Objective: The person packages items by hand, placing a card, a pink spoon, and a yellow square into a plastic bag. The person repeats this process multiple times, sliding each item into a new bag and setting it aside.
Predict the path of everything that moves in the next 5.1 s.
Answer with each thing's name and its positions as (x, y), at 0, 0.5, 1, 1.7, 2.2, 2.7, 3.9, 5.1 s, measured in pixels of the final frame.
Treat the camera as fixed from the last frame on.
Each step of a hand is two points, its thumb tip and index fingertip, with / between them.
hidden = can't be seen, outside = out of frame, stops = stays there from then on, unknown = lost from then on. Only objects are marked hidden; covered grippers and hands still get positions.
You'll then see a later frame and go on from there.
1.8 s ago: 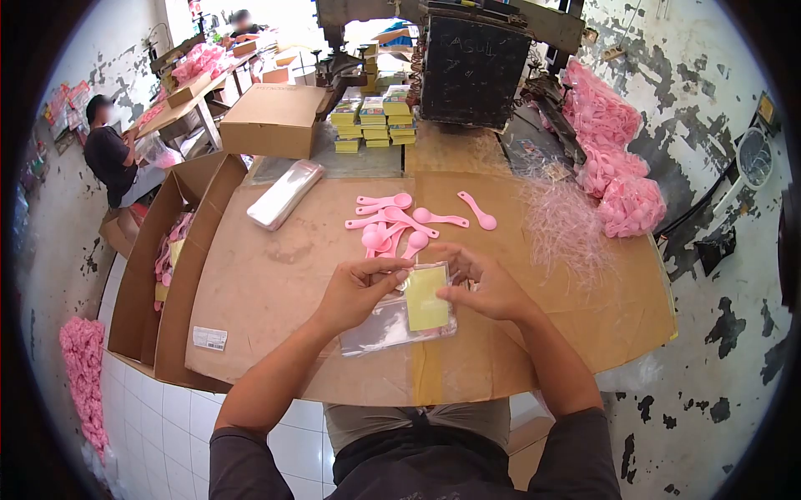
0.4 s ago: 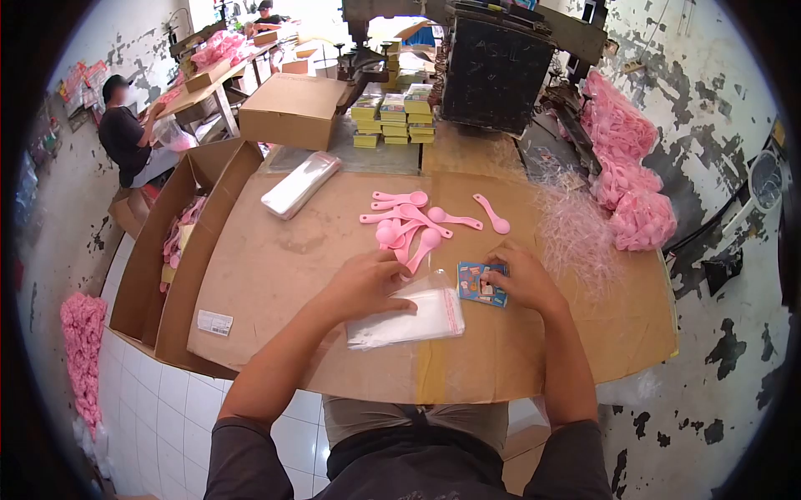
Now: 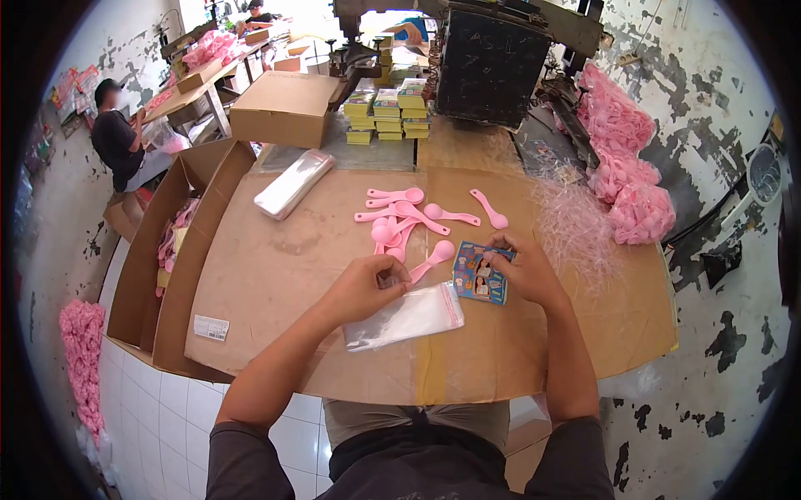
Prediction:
blue picture card with yellow back: (482, 266) (453, 263) (453, 266) (421, 301) (412, 309) (416, 309) (414, 311) (416, 317)
pink plastic spoon: (491, 210) (491, 210) (491, 210) (491, 210) (487, 202) (459, 250) (405, 312) hidden
left hand: (404, 294)/(404, 277) (417, 274)/(417, 281) (414, 273)/(420, 275) (424, 295)/(430, 266) (423, 284)/(430, 261) (426, 292)/(433, 266) (424, 280)/(433, 266) (417, 286)/(421, 250)
right hand: (488, 258)/(488, 249) (467, 268)/(463, 251) (466, 269)/(458, 246) (444, 278)/(439, 273) (488, 210)/(484, 201) (460, 225)/(463, 200) (452, 247)/(444, 237) (431, 264)/(430, 245)

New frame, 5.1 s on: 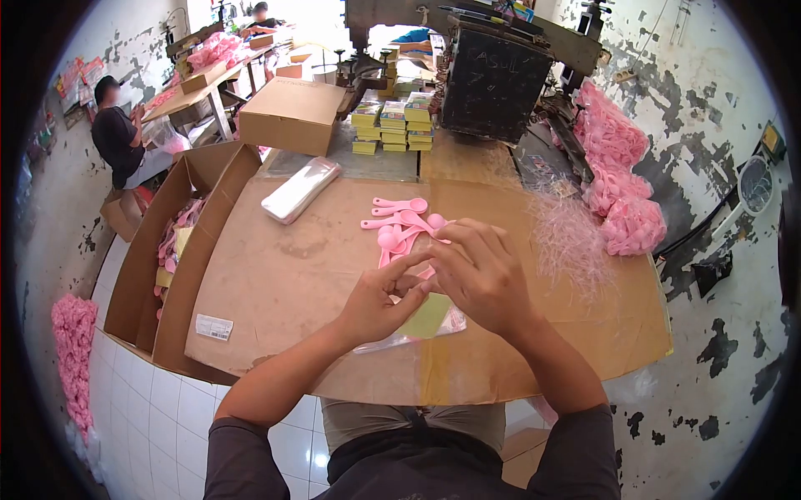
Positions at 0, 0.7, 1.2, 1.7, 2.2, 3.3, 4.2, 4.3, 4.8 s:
clear plastic bag: (423, 312) (421, 306) (426, 301) (434, 301) (439, 304) (333, 178) hidden hidden hidden
blue picture card with yellow back: (425, 316) (421, 310) (426, 304) (434, 300) (439, 302) (329, 175) hidden hidden hidden
pink plastic spoon: hidden hidden hidden (435, 329) (442, 332) (357, 200) hidden hidden hidden
blue picture card with yellow back: (482, 290) (482, 290) (482, 290) (482, 290) (482, 290) (482, 290) (488, 276) (487, 271) (465, 305)
left hand: (426, 288)/(430, 255) (421, 277)/(428, 250) (420, 271)/(429, 266) (420, 273)/(429, 267) (417, 276)/(429, 269) (308, 195)/(314, 183) (419, 298)/(421, 287) (418, 297)/(420, 288) (406, 276)/(405, 265)
right hand: (442, 267)/(442, 249) (576, 222)/(569, 218) (462, 280)/(457, 259) (456, 275)/(449, 270) (465, 278)/(455, 273) (480, 261)/(472, 249) (494, 268)/(495, 264) (498, 260)/(497, 255) (468, 299)/(463, 291)

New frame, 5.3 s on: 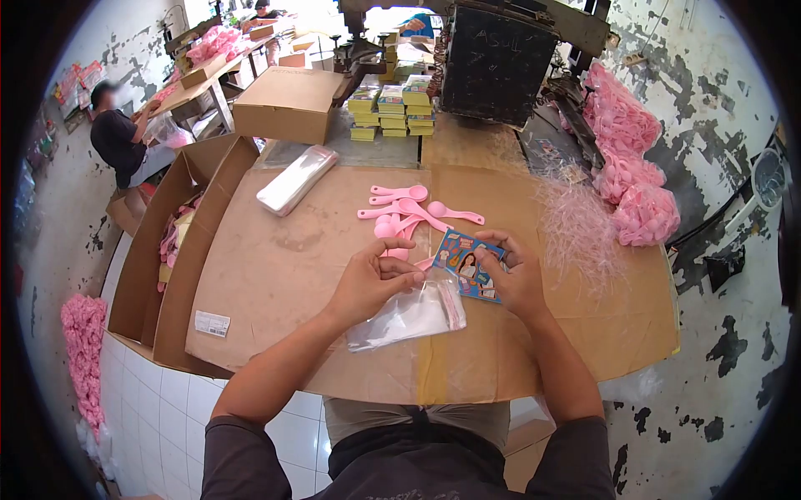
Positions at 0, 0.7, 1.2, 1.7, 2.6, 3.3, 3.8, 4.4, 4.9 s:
clear plastic bag: (400, 310) (399, 307) (388, 287) (398, 300) (406, 312) (424, 300) (410, 312) (416, 298) (423, 298)
blue picture card with yellow back: (469, 260) (410, 295) (384, 278) (398, 293) (401, 325) (410, 319) (395, 326) (406, 310) (419, 307)
pink plastic spoon: (425, 264) (425, 264) (424, 265) (459, 230) (394, 328) hidden hidden hidden hidden
left hand: (416, 275)/(412, 247) (414, 272)/(415, 249) (396, 250)/(394, 222) (417, 278)/(418, 248) (418, 283)/(432, 263) (417, 274)/(426, 250) (416, 284)/(420, 238) (411, 270)/(415, 235) (410, 262)/(414, 233)
right hand: (476, 255)/(475, 239) (438, 288)/(434, 264) (434, 272)/(424, 257) (479, 211)/(485, 182) (448, 283)/(437, 267) (453, 253)/(450, 233) (430, 257)/(433, 239) (564, 210)/(557, 215) (527, 240)/(527, 216)

